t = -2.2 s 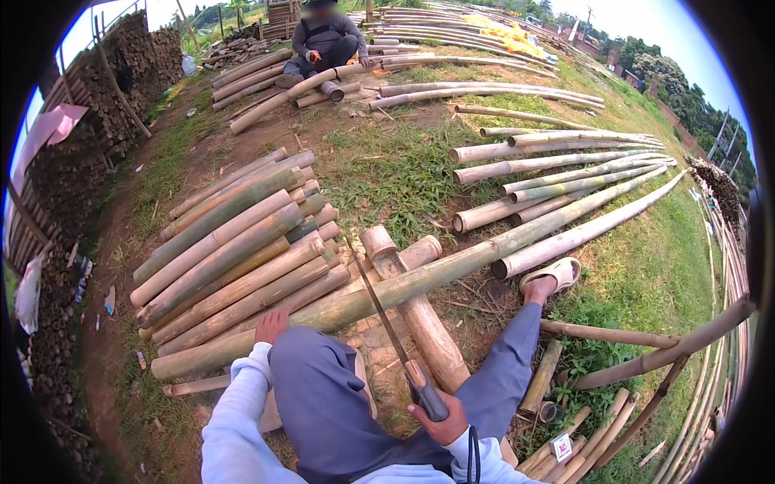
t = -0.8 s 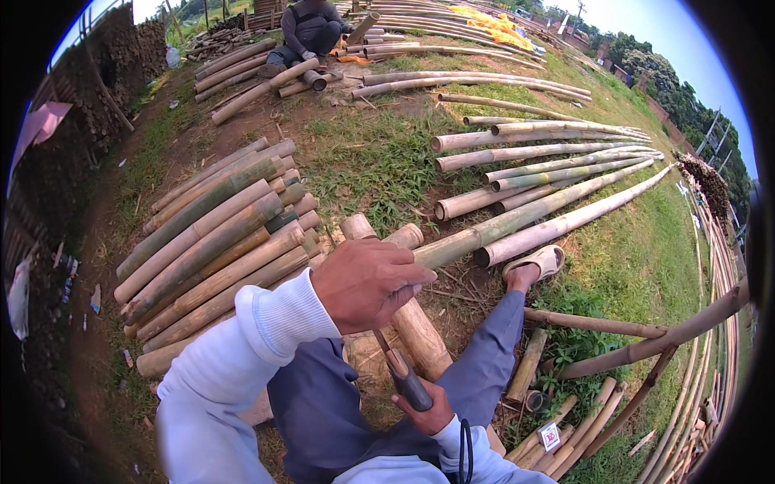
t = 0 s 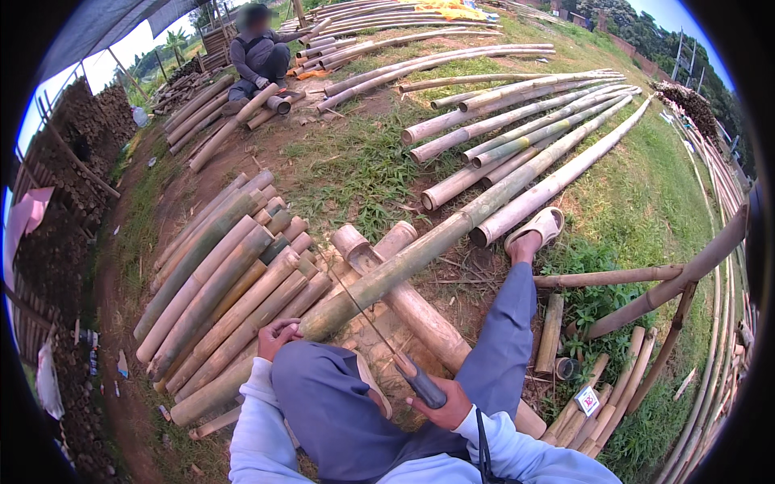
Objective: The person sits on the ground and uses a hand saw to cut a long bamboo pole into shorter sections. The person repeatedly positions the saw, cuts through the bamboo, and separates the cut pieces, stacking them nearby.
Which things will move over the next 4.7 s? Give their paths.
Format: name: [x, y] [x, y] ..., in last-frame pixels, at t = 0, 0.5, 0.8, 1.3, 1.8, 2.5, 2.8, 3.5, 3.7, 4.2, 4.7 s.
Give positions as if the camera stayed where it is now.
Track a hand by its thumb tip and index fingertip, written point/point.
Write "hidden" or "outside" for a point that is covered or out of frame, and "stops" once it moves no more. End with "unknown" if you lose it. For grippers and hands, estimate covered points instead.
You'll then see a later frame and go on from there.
left hand: [291, 323]/[297, 321] [255, 250]/[254, 233] [243, 249]/[243, 240] [306, 304]/[313, 310] [278, 334]/[305, 341] [277, 331]/[302, 337] [355, 253]/[362, 227] [361, 291]/[341, 306] [348, 293]/[324, 306] [247, 201]/[292, 192] [255, 220]/[293, 213]

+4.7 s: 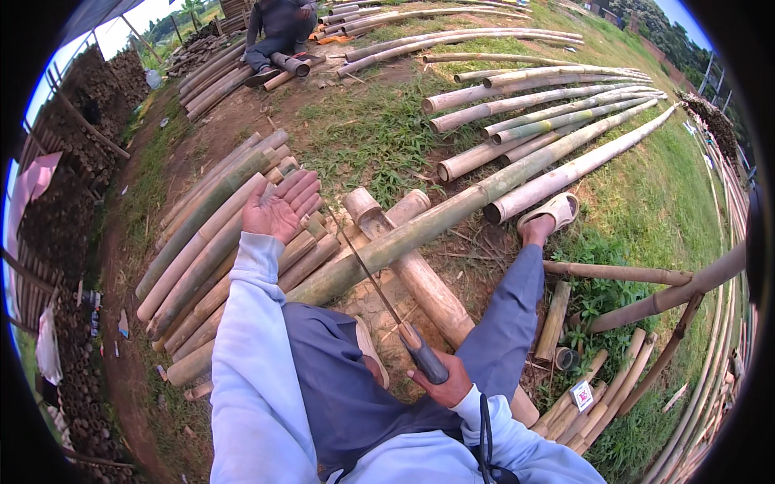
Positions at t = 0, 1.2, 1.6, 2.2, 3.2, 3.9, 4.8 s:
left hand: [265, 175]/[304, 171] [311, 208]/[314, 204] [301, 218]/[304, 212] [352, 223]/[348, 199] [319, 212]/[313, 198] [302, 252]/[287, 234] [288, 280]/[279, 282]
right hand: [409, 373]/[413, 357] [407, 371]/[412, 355] [407, 370]/[410, 353] [413, 373]/[420, 360] [412, 373]/[416, 358] [422, 371]/[428, 361] [421, 371]/[430, 366]

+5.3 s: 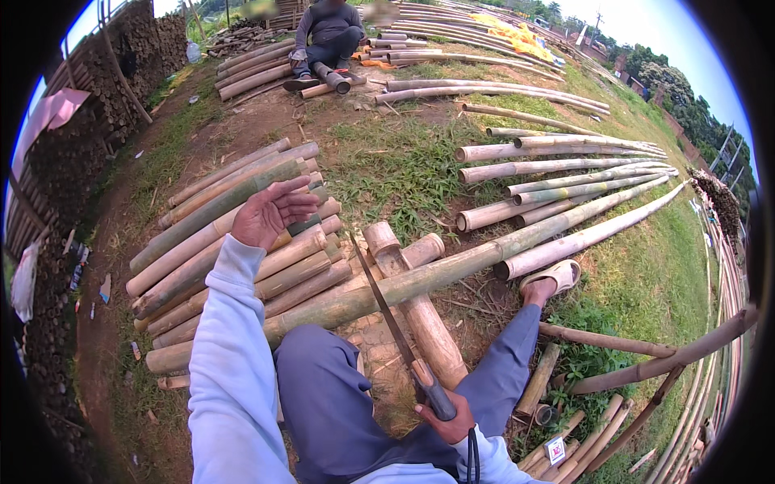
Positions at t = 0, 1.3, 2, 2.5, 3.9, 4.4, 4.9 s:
hand saw: [398, 336] [392, 339] [394, 347] [393, 311] [405, 365] [406, 368] [401, 362]
long green bamboo pole: [448, 270] [435, 266] [432, 273] [451, 272] [438, 271] stops
left hand: [266, 179]/[295, 175] [253, 326]/[247, 305] [255, 336]/[250, 328] [262, 327]/[258, 317] [249, 338]/[248, 328] stops
right hand: [413, 408]/[417, 392] [406, 408]/[410, 388] [414, 415]/[417, 398] [402, 368]/[412, 361] [421, 429]/[423, 408] [423, 433]/[425, 414] [419, 426]/[421, 414]

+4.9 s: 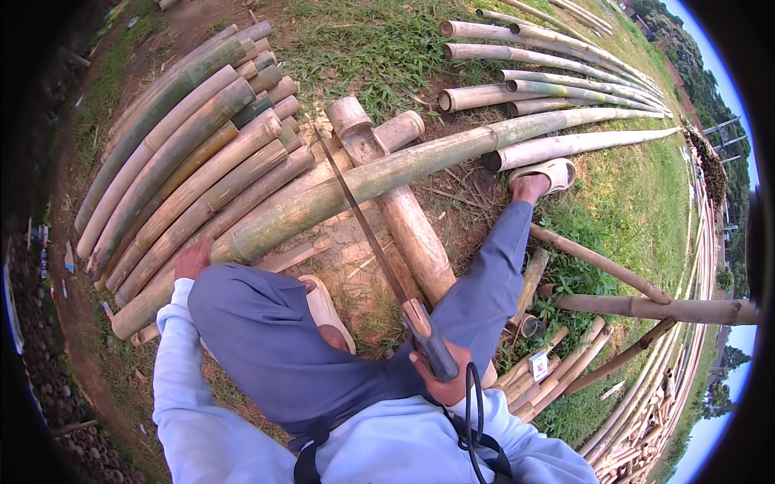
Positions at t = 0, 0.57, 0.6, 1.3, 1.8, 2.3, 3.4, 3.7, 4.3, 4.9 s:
hand saw: [390, 276] [406, 306] [408, 309] [381, 253] [401, 296] [408, 303] [394, 282] [358, 193] [354, 186] [352, 182]
right hand: [413, 356]/[414, 341] [419, 366]/[421, 354] [429, 377]/[430, 365] [406, 325]/[406, 311] [428, 369]/[429, 353] [436, 385]/[436, 360] [420, 360]/[421, 343] [371, 260]/[379, 256] [371, 257]/[378, 252] [367, 249]/[373, 248]

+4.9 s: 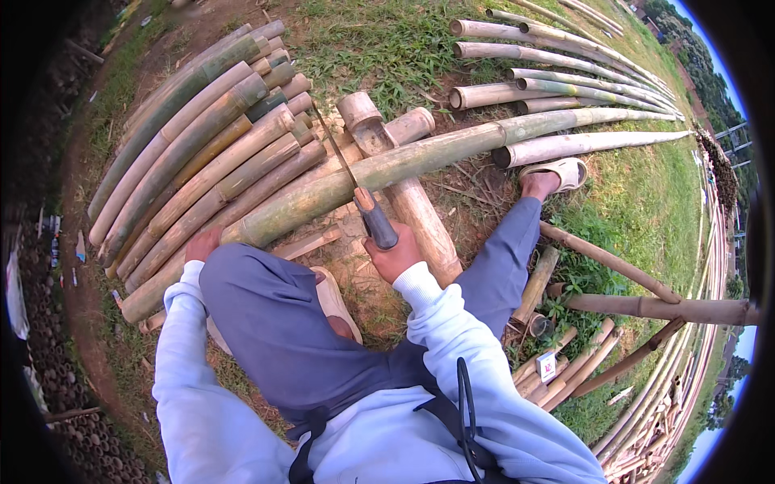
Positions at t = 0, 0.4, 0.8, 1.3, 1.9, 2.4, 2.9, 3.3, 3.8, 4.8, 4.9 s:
hand saw: [351, 177] [382, 254] [400, 284] [379, 244] [350, 186] [347, 192] [347, 197] [348, 194] [349, 194] [394, 268] [383, 250]
long green bamboo pole: [436, 150] [424, 156] [426, 156] [418, 156] [424, 153] [424, 153] [433, 149] [434, 150] [430, 151] [427, 157] [424, 158]
left hand: [220, 241]/[216, 229] [221, 255]/[218, 243] [222, 250]/[219, 238] [226, 250]/[219, 241] [232, 244]/[224, 237] [228, 247]/[220, 236] [215, 260]/[213, 249] [198, 284]/[193, 285] [206, 280]/[201, 269] [236, 254]/[231, 242] [234, 257]/[230, 246]
right hand: [366, 241]/[373, 240] [409, 324]/[410, 307] [429, 366]/[430, 349] [405, 315]/[406, 303] [374, 255]/[380, 248] [366, 260]/[371, 245] [362, 262]/[367, 247] [358, 259]/[364, 244] [356, 262]/[366, 248] [424, 350]/[426, 327] [414, 329]/[415, 310]

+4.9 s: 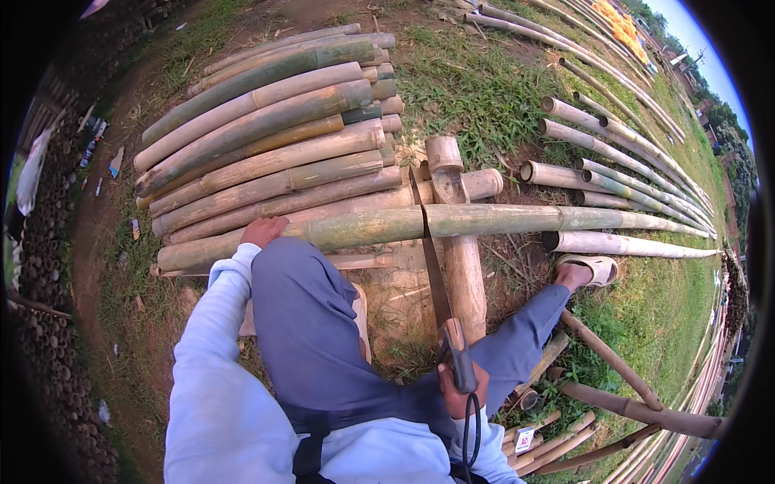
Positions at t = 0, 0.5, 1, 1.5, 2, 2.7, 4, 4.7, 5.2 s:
hand saw: [438, 290] [439, 303] [433, 297] [451, 260] [580, 275] [598, 354] [530, 392] [540, 381] [548, 371]
long green bamboo pole: [496, 219] [496, 218] [505, 216] [526, 219] stops
short green bamboo section: hidden hidden hidden [313, 228] [265, 200] [276, 204] [281, 210] stops
thin bamboo measuring stick: [339, 261] [339, 261] [339, 261] [339, 261] [339, 261] [339, 261] [259, 256] [291, 255] [315, 309]
left hand: [284, 235]/[283, 222] [286, 232]/[283, 221] [273, 236]/[273, 229] [274, 234]/[276, 222] [260, 220]/[256, 184] [257, 205]/[257, 194] [270, 265]/[269, 257] [315, 253]/[317, 241] [322, 292]/[326, 286]
right hand: [439, 371]/[445, 354] [441, 386]/[447, 369] [429, 367]/[436, 356] [449, 349]/[457, 337] [548, 347]/[547, 354] [561, 387]/[564, 391] [467, 415]/[486, 411] [479, 281]/[492, 247] [413, 308]/[413, 292]

